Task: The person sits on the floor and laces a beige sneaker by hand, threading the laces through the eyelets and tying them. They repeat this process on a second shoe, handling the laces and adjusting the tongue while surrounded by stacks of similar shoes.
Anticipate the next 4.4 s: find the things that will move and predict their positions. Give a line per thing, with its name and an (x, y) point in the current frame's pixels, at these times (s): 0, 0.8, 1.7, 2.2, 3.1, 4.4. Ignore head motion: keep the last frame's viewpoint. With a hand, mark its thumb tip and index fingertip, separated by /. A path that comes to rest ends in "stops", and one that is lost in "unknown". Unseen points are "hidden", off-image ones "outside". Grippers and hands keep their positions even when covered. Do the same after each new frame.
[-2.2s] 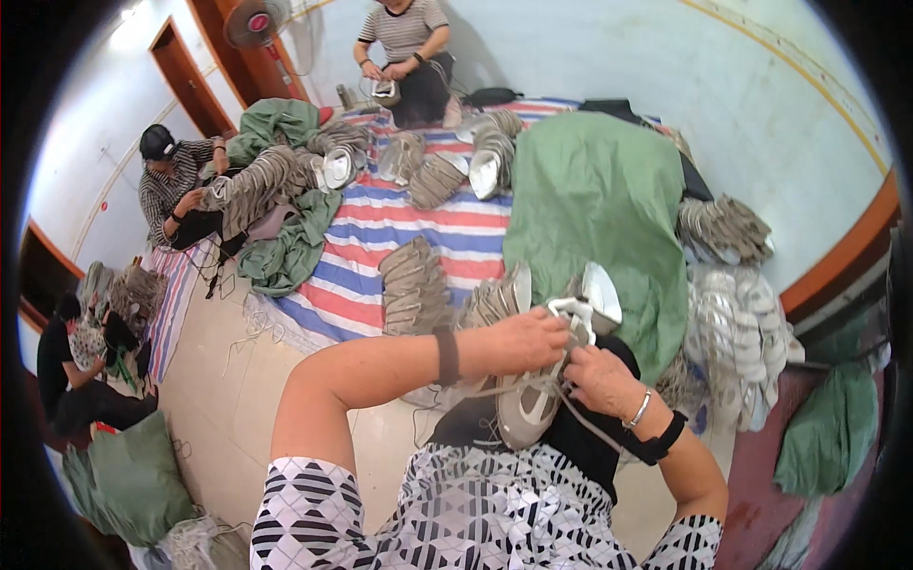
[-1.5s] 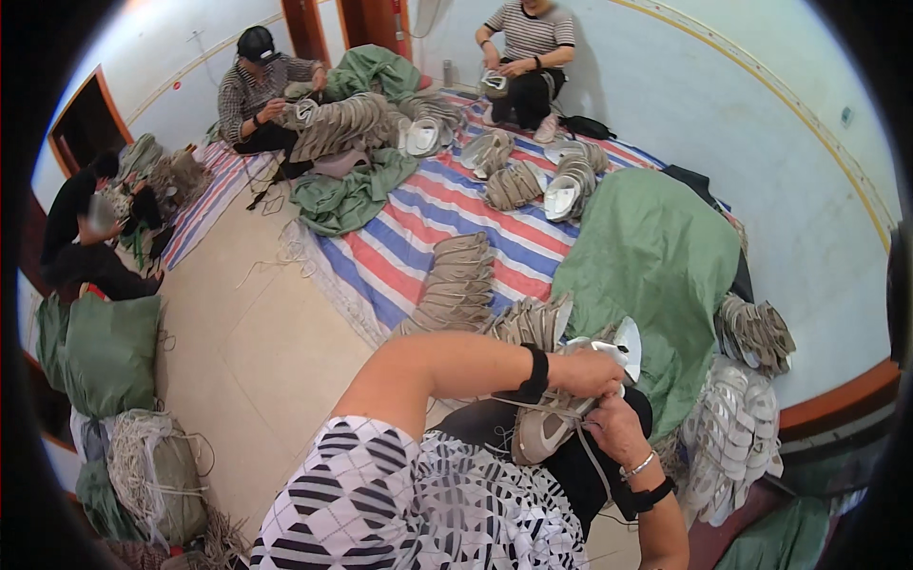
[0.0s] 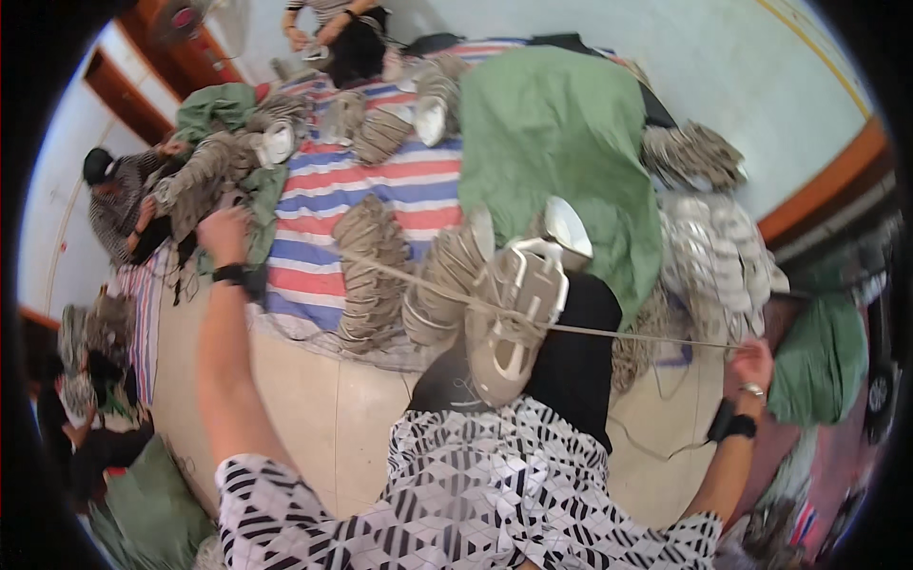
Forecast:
beige shoelace: (511, 315) (530, 353) (537, 319) (527, 327) (508, 312) (514, 324)
left hand: (243, 216)/(243, 210) (530, 336)/(547, 330) (487, 328)/(488, 299) (499, 327)/(489, 316) (394, 238)/(401, 234) (491, 305)/(487, 314)
right hand: (754, 343)/(751, 340) (539, 390)/(537, 386) (637, 307)/(626, 310) (541, 353)/(536, 352) (567, 333)/(566, 328) (547, 326)/(550, 325)

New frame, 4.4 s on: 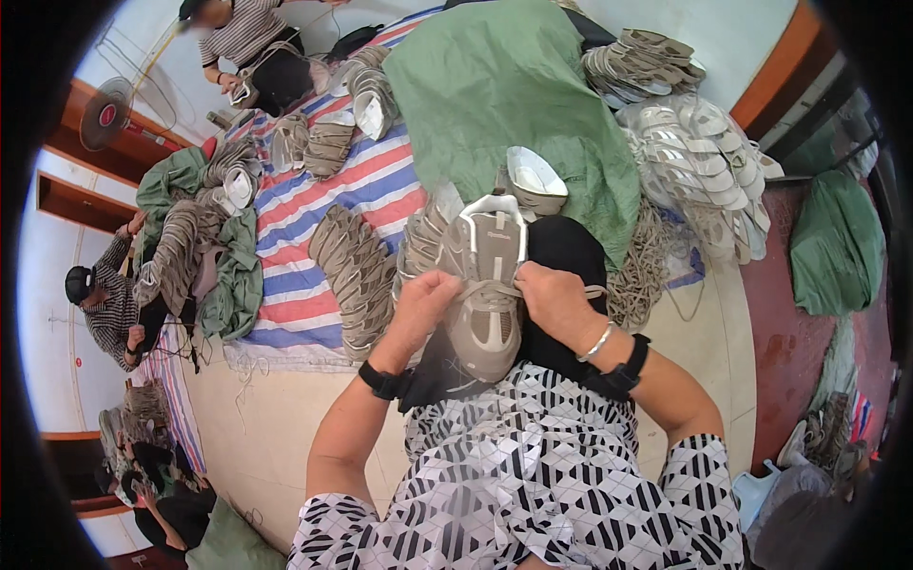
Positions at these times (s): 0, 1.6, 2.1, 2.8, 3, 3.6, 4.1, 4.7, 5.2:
beige sneaker with white trim: (486, 289) (482, 298) (453, 318) (486, 288) stops
beige shoelace: (489, 292) (493, 282) (487, 302) (491, 279) (494, 280) (499, 275) (495, 274) (504, 273) (494, 277)
left hand: (459, 281)/(459, 291) (495, 228)/(498, 237) (503, 281)/(528, 302) (261, 254)/(265, 243) (414, 287)/(417, 273) (446, 276)/(446, 286) (449, 271)/(440, 250) (455, 274)/(451, 265) (433, 272)/(432, 277)
right hand: (524, 284)/(528, 282) (508, 244)/(506, 253) (502, 247)/(497, 277) (731, 237)/(727, 238) (633, 233)/(626, 239) (556, 233)/(550, 250) (558, 230)/(551, 247) (610, 227)/(601, 230) (523, 305)/(528, 297)

